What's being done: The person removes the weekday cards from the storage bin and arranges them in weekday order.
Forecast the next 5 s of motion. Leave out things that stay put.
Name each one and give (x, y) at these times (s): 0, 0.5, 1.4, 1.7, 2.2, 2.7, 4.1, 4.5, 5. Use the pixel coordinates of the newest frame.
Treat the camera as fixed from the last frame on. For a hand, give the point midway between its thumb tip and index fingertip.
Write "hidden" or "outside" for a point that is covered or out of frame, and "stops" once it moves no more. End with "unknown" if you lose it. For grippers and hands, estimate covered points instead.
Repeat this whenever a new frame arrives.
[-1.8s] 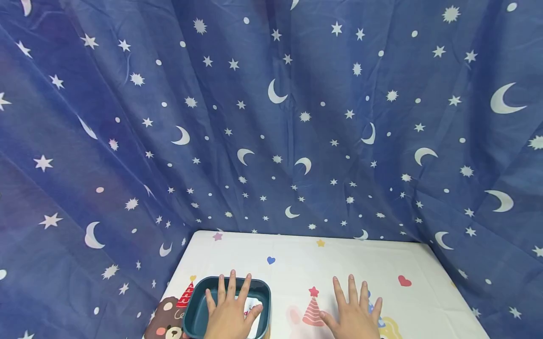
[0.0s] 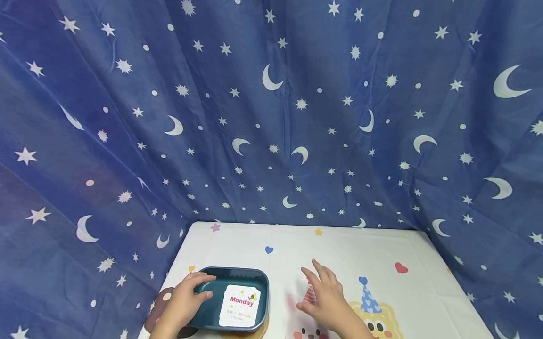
left hand: (213, 285) (196, 287) (191, 291) stops
right hand: (298, 286) (283, 285) (257, 291) (248, 292) (241, 290) (232, 297) (239, 302) stops

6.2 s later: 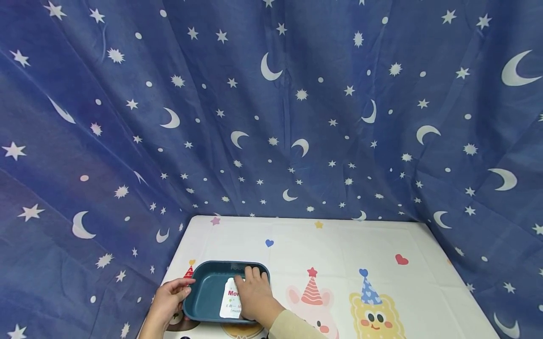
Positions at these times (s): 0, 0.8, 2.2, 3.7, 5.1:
white Monday card: (236, 299) (236, 298) (238, 297) (238, 286) (266, 260)
right hand: (237, 297) (239, 295) (239, 286) (242, 271) (271, 247)

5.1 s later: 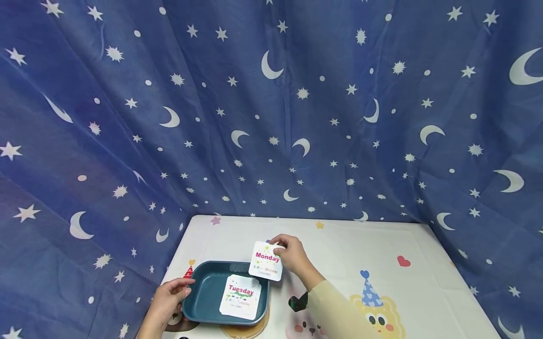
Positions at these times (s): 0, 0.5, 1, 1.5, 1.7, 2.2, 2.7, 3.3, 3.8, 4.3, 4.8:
white Monday card: (266, 261) (279, 259) (284, 258) (288, 262) (287, 263) stops
right hand: (271, 248) (284, 246) (289, 247) (290, 249) (290, 251) (292, 252) (292, 252) (294, 250) (297, 245) (291, 241) (282, 241)

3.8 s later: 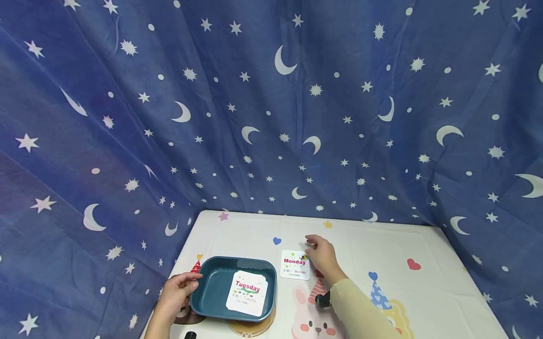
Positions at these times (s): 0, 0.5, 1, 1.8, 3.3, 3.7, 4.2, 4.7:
right hand: (305, 244) (299, 240) (290, 239) (273, 246) (243, 274) (238, 282) (240, 287) (242, 289)

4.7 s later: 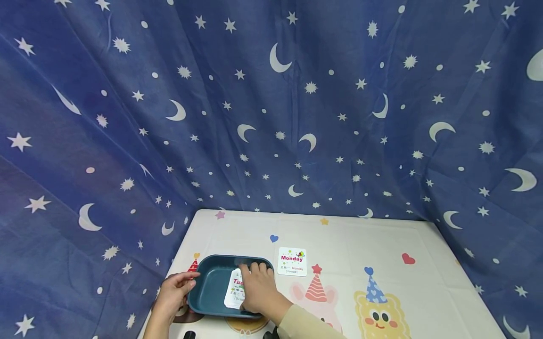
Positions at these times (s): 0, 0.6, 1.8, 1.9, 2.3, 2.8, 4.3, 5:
right hand: (240, 287) (240, 287) (241, 288) (241, 288) (241, 288) (238, 285) (243, 272) (243, 270)

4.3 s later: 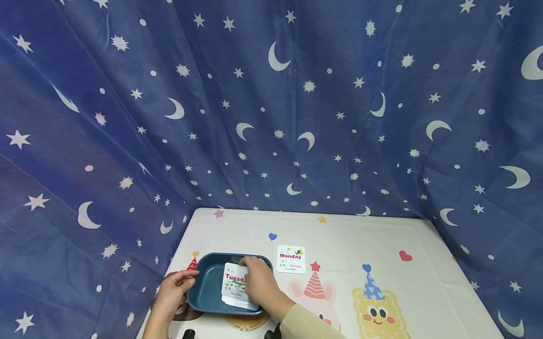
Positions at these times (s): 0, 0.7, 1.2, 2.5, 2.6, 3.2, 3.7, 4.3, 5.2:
white Tuesday card: (238, 282) (237, 281) (243, 276) (275, 262) (280, 262) (303, 259) (313, 260) (322, 262) (321, 262)
right hand: (242, 270) (242, 268) (249, 262) (281, 249) (287, 248) (308, 247) (318, 248) (325, 249) (325, 251)

